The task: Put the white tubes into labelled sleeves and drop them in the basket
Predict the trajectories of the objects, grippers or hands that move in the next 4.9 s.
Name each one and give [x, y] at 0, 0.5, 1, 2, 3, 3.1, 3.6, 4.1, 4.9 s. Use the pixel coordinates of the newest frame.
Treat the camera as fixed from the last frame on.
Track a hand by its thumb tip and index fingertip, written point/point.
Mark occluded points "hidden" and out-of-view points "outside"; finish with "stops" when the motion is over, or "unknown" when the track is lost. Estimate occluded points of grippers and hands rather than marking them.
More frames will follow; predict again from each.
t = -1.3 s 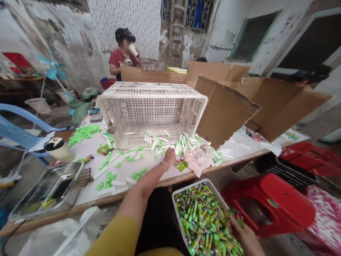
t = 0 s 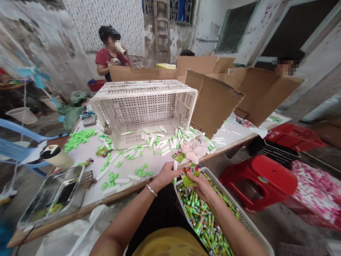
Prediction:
bunch of green printed sleeves: [194, 171] [204, 171] [197, 173] [196, 176] [201, 177] [201, 177] [195, 175] [194, 175] hidden
white tube with green cap: [175, 172] [173, 173] [179, 177] [179, 185] [180, 162] [182, 164] [182, 169] [180, 173] hidden
green printed sleeve: [186, 179] [184, 176] [188, 176] [189, 182] [192, 176] [192, 176] [191, 184] [185, 177] hidden
left hand: [183, 171]/[180, 171] [182, 170]/[179, 173] [187, 175]/[184, 176] [189, 174]/[186, 176] [176, 156]/[178, 156] [179, 157]/[181, 158] [182, 162]/[182, 162] [178, 168]/[180, 168] [167, 153]/[168, 152]
right hand: [187, 173]/[184, 171] [197, 170]/[194, 171] [187, 177]/[187, 174] [190, 178]/[186, 178] [192, 178]/[190, 177] [191, 177]/[189, 178] [186, 178]/[184, 178] [185, 180]/[183, 178] unknown

